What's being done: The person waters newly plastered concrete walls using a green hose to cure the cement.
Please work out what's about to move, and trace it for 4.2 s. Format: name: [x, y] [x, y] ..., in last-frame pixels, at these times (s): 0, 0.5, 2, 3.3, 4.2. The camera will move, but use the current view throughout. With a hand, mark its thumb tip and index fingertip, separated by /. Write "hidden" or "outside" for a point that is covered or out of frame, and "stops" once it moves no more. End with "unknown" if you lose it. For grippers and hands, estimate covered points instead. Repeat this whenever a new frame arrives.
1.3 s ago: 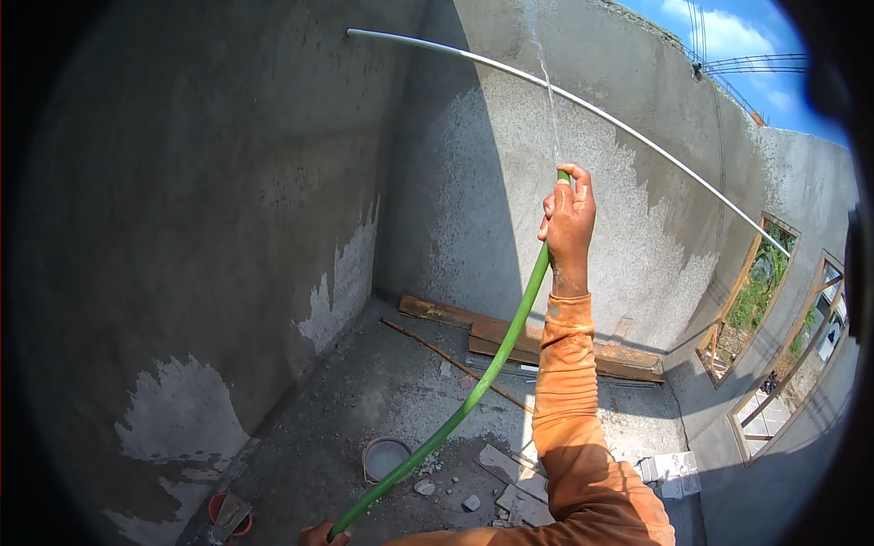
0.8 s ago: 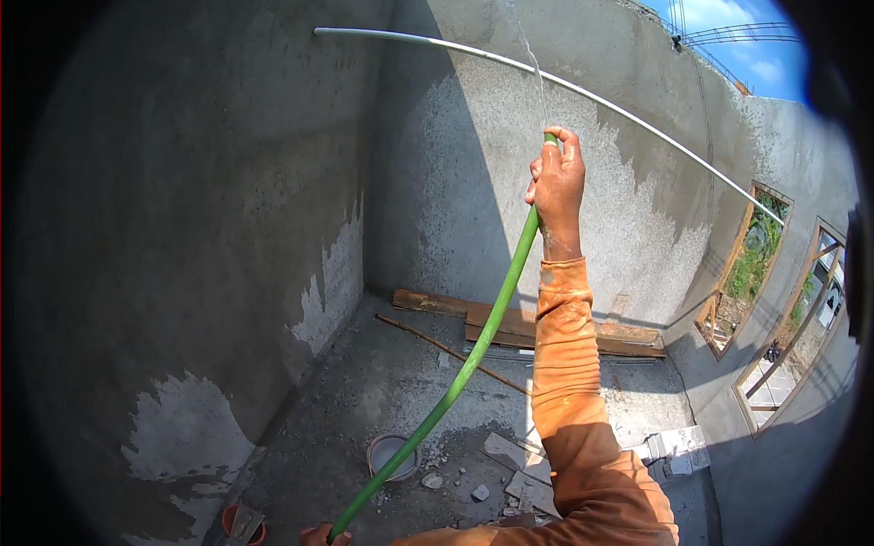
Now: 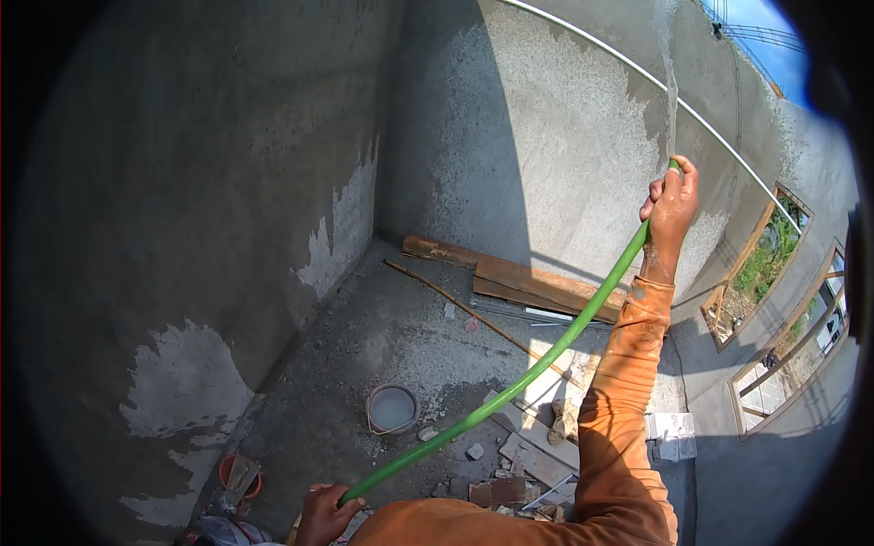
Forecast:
green garden hose: [544, 363] [487, 329] [528, 371] [473, 396] [460, 402]
left hand: [364, 501]/[352, 502] [338, 503]/[328, 508] [341, 496]/[333, 500] [329, 500]/[318, 503] [328, 504]/[315, 509]
right hand: [672, 171]/[668, 157] [574, 98]/[567, 83] [622, 212]/[620, 197] [537, 274]/[535, 260] [510, 282]/[507, 271]

